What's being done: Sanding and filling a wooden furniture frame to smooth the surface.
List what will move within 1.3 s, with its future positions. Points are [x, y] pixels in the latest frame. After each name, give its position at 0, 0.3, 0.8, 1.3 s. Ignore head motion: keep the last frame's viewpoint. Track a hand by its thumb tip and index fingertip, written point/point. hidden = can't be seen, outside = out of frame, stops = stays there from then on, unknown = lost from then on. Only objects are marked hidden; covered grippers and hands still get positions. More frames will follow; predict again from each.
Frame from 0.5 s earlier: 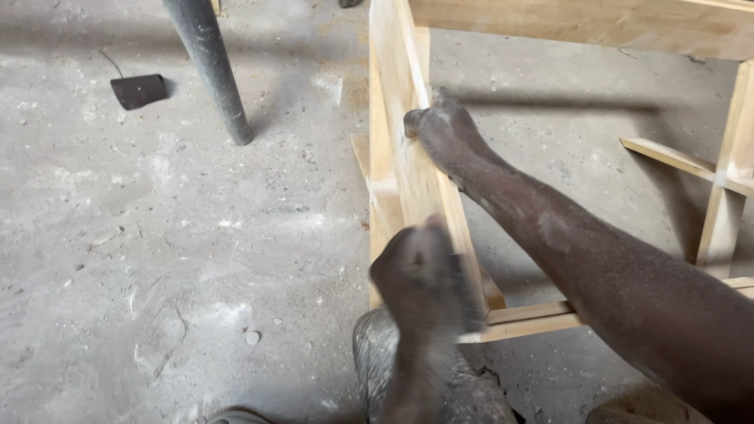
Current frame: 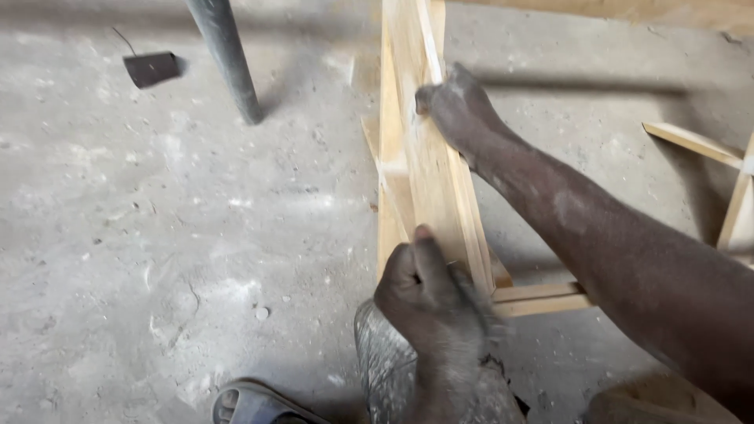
dark sandpaper piece: [475, 302] [434, 296] [458, 296] [425, 311]
left hand: [413, 240]/[441, 280] [398, 250]/[424, 281] [414, 257]/[436, 294] [390, 278]/[408, 310]
right hand: [421, 105]/[431, 89] [418, 108]/[428, 95] [407, 117]/[412, 106] [404, 126]/[414, 113]

